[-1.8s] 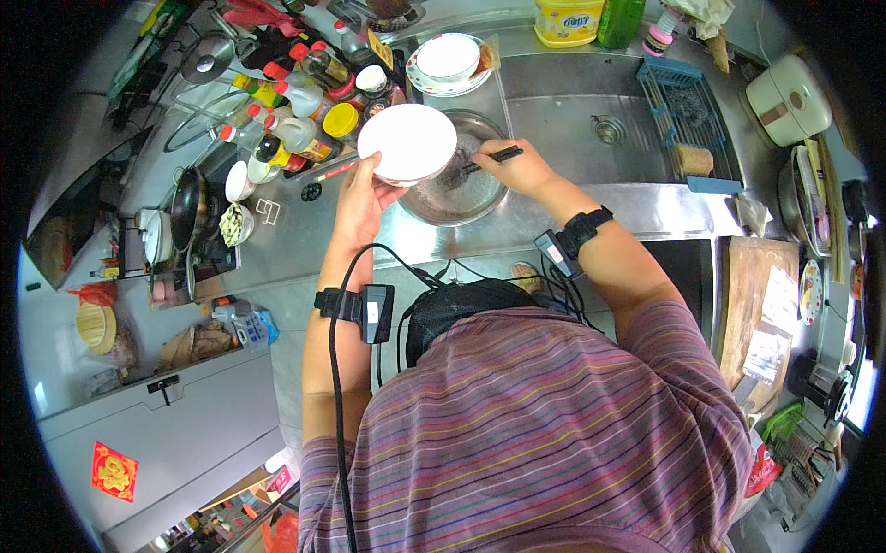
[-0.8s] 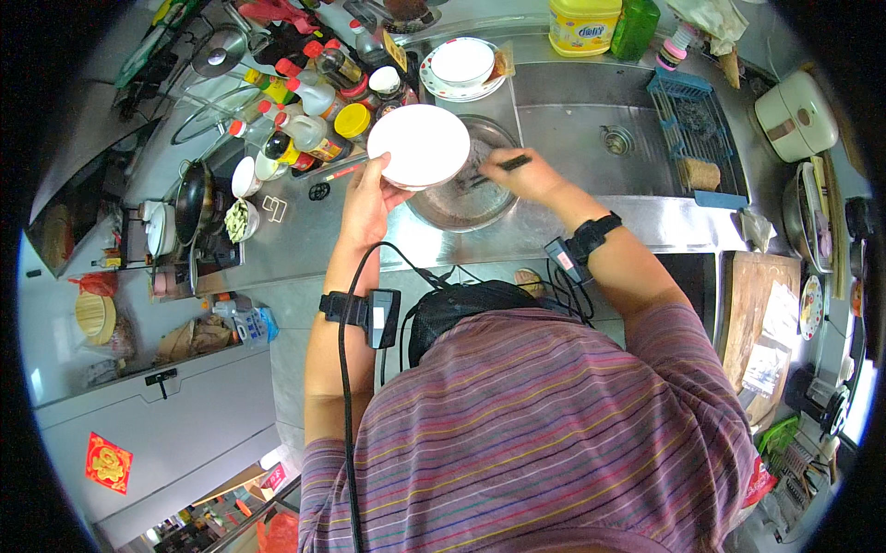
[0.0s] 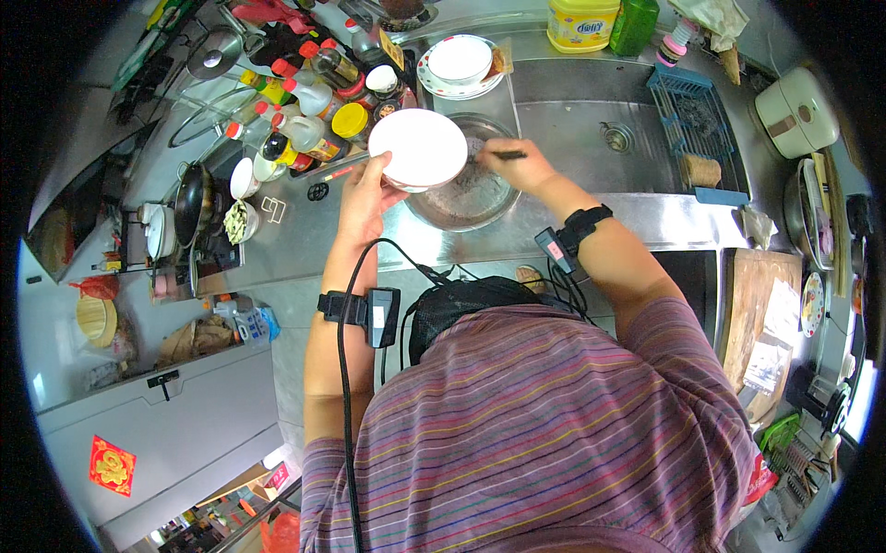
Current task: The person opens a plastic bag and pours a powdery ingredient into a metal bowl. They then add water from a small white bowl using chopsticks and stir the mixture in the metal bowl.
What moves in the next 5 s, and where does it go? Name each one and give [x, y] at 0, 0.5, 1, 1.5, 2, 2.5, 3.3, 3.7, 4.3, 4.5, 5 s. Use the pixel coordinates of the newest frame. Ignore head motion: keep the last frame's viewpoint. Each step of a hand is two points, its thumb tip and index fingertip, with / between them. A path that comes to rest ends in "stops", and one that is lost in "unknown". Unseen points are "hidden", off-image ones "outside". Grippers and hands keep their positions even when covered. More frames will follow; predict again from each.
pair of black chopsticks: [496, 155] [505, 154] [490, 164] [503, 162] [486, 166] [493, 165] [502, 163] [511, 158] [498, 175] [529, 155] [514, 148]
right hand: [484, 158]/[484, 158] [484, 161]/[486, 159] [481, 164]/[481, 161] [485, 168]/[491, 166] [468, 169]/[470, 168] [474, 166]/[475, 164] [480, 170]/[479, 170] [487, 166]/[486, 165] [481, 178]/[481, 177] [511, 157]/[515, 158] [493, 148]/[498, 151]

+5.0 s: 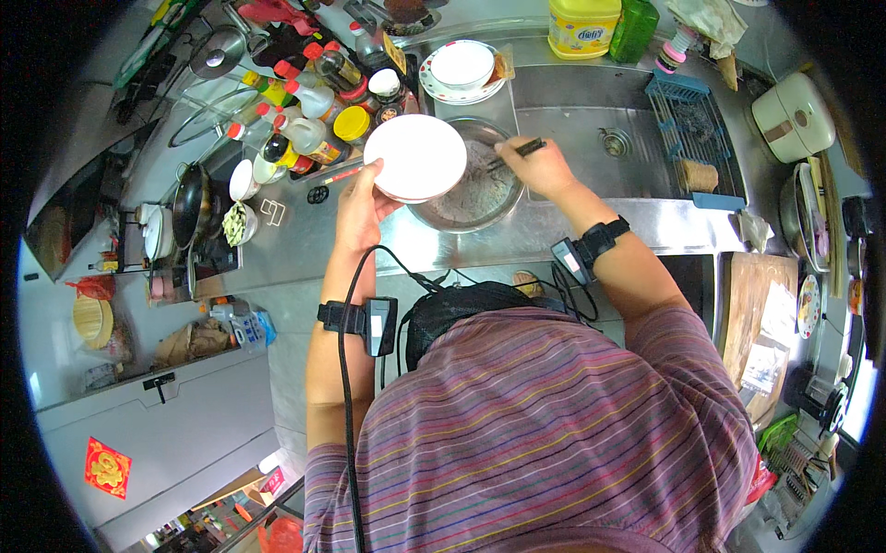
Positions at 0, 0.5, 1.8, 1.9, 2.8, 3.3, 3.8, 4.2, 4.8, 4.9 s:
pair of black chopsticks: [515, 153] [498, 145] [498, 164] [505, 144] [526, 154] [516, 178] [488, 196] [492, 172] [508, 161] [493, 161]
right hand: [495, 153]/[499, 156] [484, 147]/[483, 144] [481, 160]/[482, 162] [487, 149]/[487, 150] [509, 160]/[509, 159] [495, 181]/[496, 180] [475, 201]/[473, 197] [477, 185]/[476, 181] [490, 167]/[489, 165] [481, 163]/[479, 160]

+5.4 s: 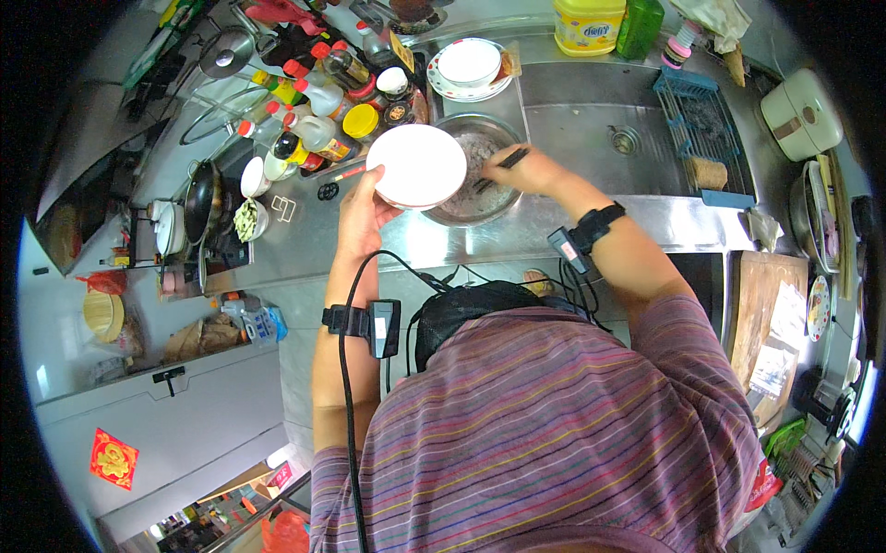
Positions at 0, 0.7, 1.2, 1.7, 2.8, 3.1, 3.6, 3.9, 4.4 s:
small white bowl: [415, 166] [410, 162] [409, 161] [410, 162] [404, 155] [403, 160] [398, 163] stops
pair of black chopsticks: [501, 169] [515, 143] [497, 141] [482, 168] [480, 160] [485, 142] [485, 139] [492, 154] [480, 173]
right hand: [487, 168]/[486, 167] [500, 142]/[501, 140] [483, 147]/[480, 143] [477, 168]/[472, 165] [472, 164]/[470, 156] [475, 151]/[476, 147] [473, 143]/[471, 141] [475, 165]/[473, 162] [464, 186]/[465, 179]

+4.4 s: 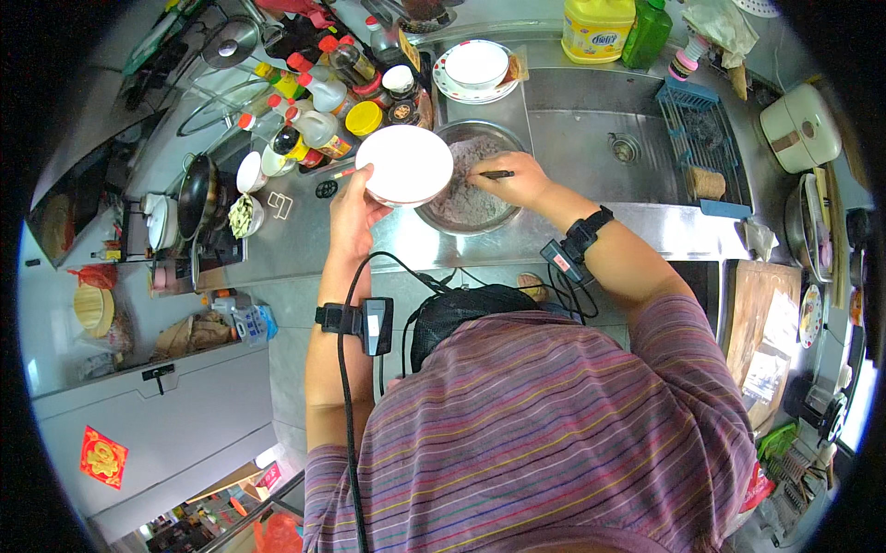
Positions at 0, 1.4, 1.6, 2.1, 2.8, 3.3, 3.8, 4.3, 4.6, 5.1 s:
small white bowl: [404, 166] [414, 171] [415, 171] [413, 169] [405, 166] [376, 188] [374, 205] stops
pair of black chopsticks: [485, 176] [512, 176] [501, 165] [488, 182] [493, 152] [490, 176] [499, 181] [513, 167] [527, 154] [478, 187]
left hand: [366, 165]/[375, 171] [379, 168]/[386, 174] [382, 167]/[385, 172] [377, 167]/[382, 170] [369, 176]/[383, 176] [352, 205]/[366, 201] [362, 226]/[370, 223] [369, 225]/[376, 224] [364, 222]/[373, 232] [440, 220]/[436, 230]
right hand: [468, 189]/[469, 181] [498, 179]/[496, 176] [489, 170]/[488, 165] [481, 180]/[478, 174] [478, 162]/[477, 157] [478, 181]/[474, 176] [488, 187]/[485, 183] [495, 173]/[496, 168] [511, 161]/[512, 155] [464, 191]/[467, 188]

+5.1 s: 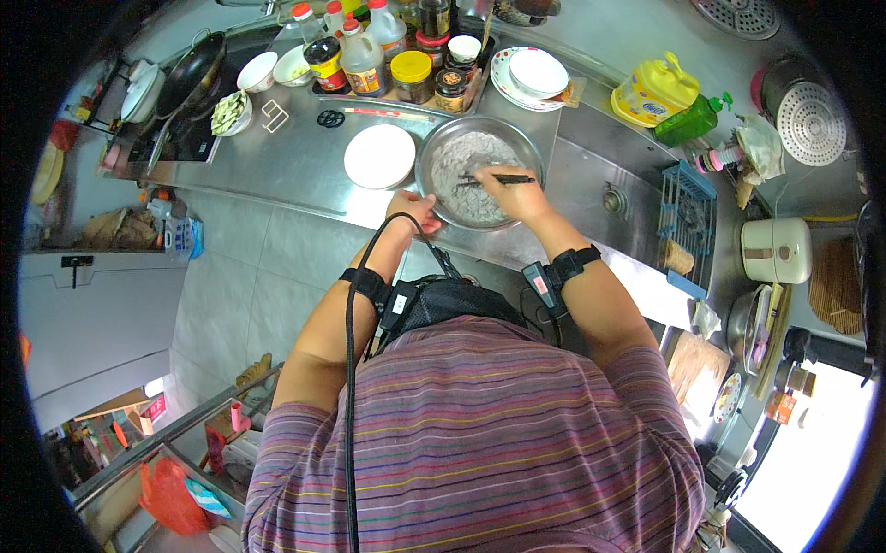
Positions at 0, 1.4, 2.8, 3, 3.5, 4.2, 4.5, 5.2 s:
pair of black chopsticks: [496, 180] [533, 190] [515, 195] [548, 168] [517, 176] [551, 175] [547, 185] [539, 184]
left hand: [436, 195]/[426, 203] [439, 197]/[433, 198] [440, 196]/[436, 197] [441, 195]/[436, 196] [442, 195]/[436, 196] [441, 187]/[433, 200] [390, 175]/[393, 202] [374, 189]/[379, 183]
right hand: [483, 178]/[483, 176] [519, 190]/[515, 185] [511, 190]/[507, 187] [524, 169]/[523, 165] [508, 171]/[504, 166] [536, 175]/[532, 170] [534, 178]/[533, 174] [526, 180]/[526, 180]

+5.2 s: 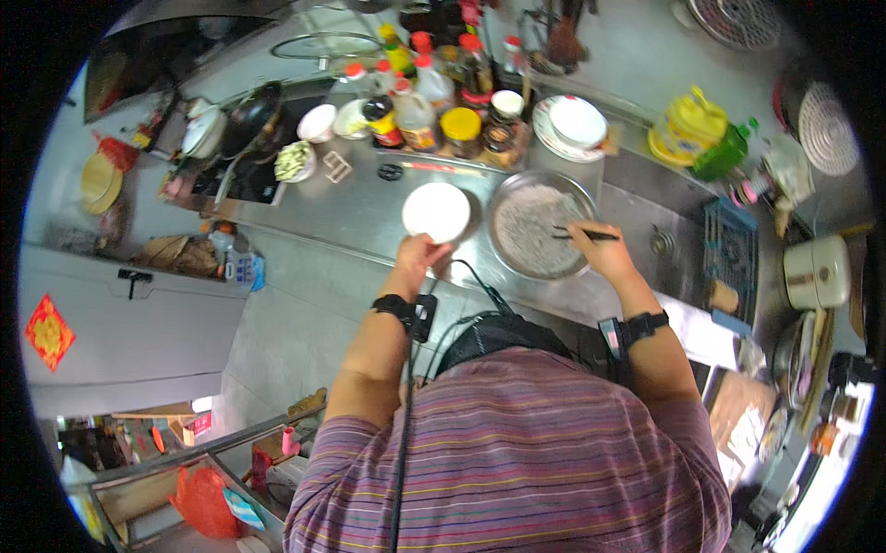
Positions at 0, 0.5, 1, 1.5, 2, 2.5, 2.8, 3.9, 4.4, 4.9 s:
small white bowl: [436, 213] [458, 189] [513, 209] [501, 215] [487, 206] [448, 195] stops
pair of black chopsticks: [584, 234] [596, 234] [592, 243] [589, 248] [592, 249] [595, 250] [600, 251] [563, 230] [605, 242] [585, 242]
left hand: [432, 240]/[438, 234] [439, 214]/[440, 201] [488, 217]/[473, 203] [478, 219]/[463, 204] [459, 214]/[455, 206] [437, 219]/[441, 216] [442, 229]/[447, 224] [498, 241]/[492, 244] stops
right hand: [572, 231]/[572, 230] [585, 222]/[579, 228] [587, 230]/[579, 235] [581, 234]/[577, 244] [580, 237]/[576, 242] [583, 238]/[582, 244] [587, 242]/[587, 244] [547, 229]/[547, 223] [589, 235]/[589, 232] [575, 241]/[571, 236]

